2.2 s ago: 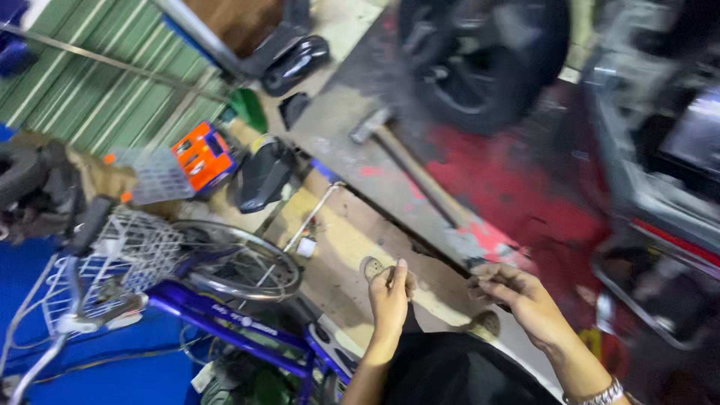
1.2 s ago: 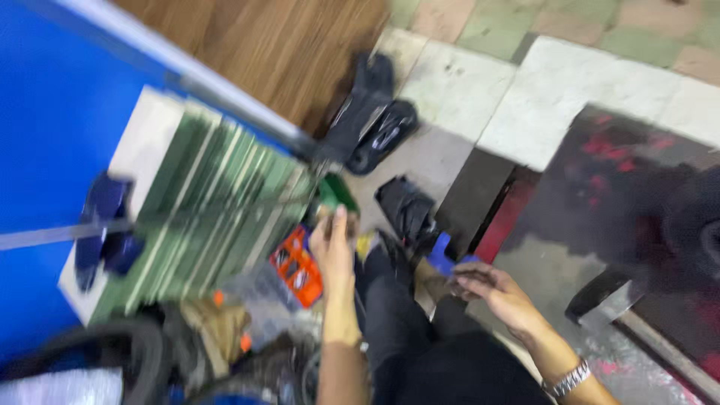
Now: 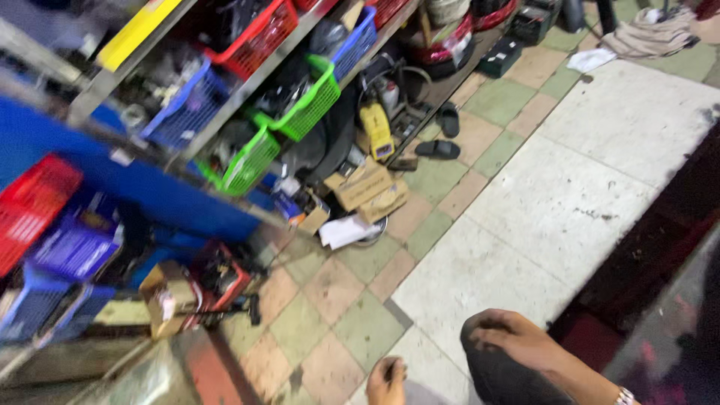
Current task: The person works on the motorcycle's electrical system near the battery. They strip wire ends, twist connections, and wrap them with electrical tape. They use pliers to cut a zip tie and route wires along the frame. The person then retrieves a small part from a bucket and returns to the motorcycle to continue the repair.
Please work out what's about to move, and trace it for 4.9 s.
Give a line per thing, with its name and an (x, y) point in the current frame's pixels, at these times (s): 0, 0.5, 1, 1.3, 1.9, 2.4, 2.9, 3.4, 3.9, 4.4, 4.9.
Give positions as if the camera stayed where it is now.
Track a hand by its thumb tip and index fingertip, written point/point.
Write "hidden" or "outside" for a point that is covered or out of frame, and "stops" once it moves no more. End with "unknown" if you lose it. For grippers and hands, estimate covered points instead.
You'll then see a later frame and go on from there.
small round bucket of wires: (447, 11) (447, 11) (447, 11) (448, 23) (510, 19) outside outside (531, 14) (454, 23) (440, 6) (440, 6)
red and black wire with connector: hidden hidden hidden hidden hidden hidden hidden outside (578, 8) (555, 9) (560, 54)
left hand: (399, 356)/(398, 356) (465, 198)/(464, 203) (459, 56)/(468, 63) (442, 48)/(450, 58) (502, 77)/(495, 82) (525, 63)/(517, 67) (529, 57)/(522, 62) (514, 76)/(511, 81) (454, 63)/(456, 71) (477, 36)/(489, 45) (535, 59)/(540, 71)
right hand: (477, 334)/(468, 328) (508, 176)/(499, 177) (564, 111)/(558, 119) (611, 100)/(604, 106) (567, 18)/(560, 25) (512, 9)/(507, 10) outside outside outside outside (580, 38)/(576, 43)

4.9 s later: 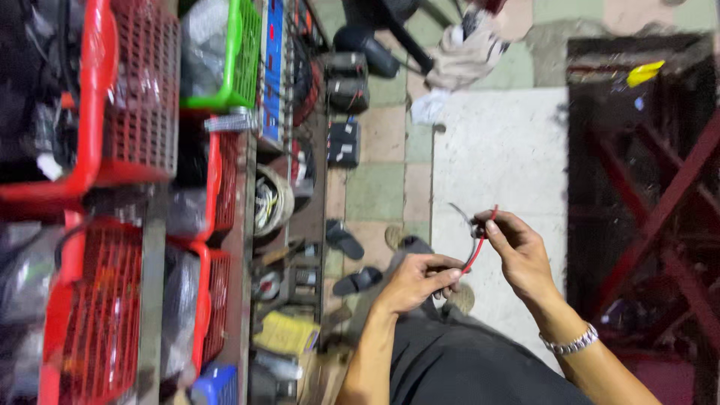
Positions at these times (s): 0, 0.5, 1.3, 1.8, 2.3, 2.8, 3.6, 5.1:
red and black wire with connector: (474, 250) (313, 223) hidden hidden hidden hidden hidden hidden
left hand: (455, 275)/(461, 268) (336, 237)/(337, 236) (447, 305)/(450, 301) outside outside outside outside outside/(717, 294)
right hand: (486, 230)/(477, 220) (462, 275)/(455, 268) (465, 319)/(464, 308) outside outside outside outside outside

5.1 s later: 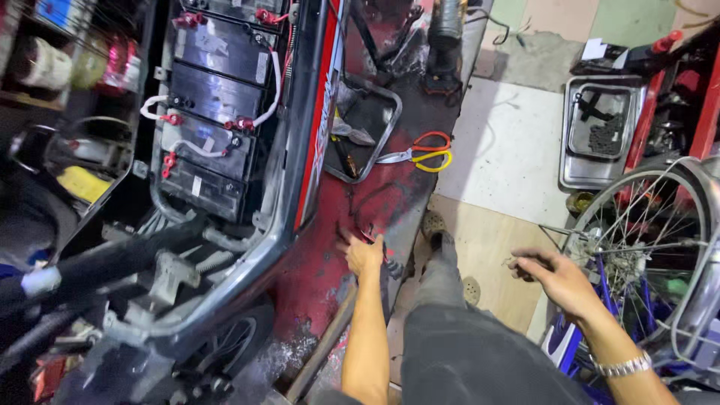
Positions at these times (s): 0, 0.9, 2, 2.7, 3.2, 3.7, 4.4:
left hand: (379, 230)/(339, 226) (360, 232)/(343, 222) (410, 174)/(404, 170) (429, 168)/(424, 164) (453, 157)/(447, 151) (522, 36)/(511, 34) outside
right hand: (521, 255)/(512, 249) (497, 193)/(491, 193) (439, 171)/(433, 172) (449, 185)/(447, 187) (470, 177)/(464, 179) (526, 48)/(520, 52) outside

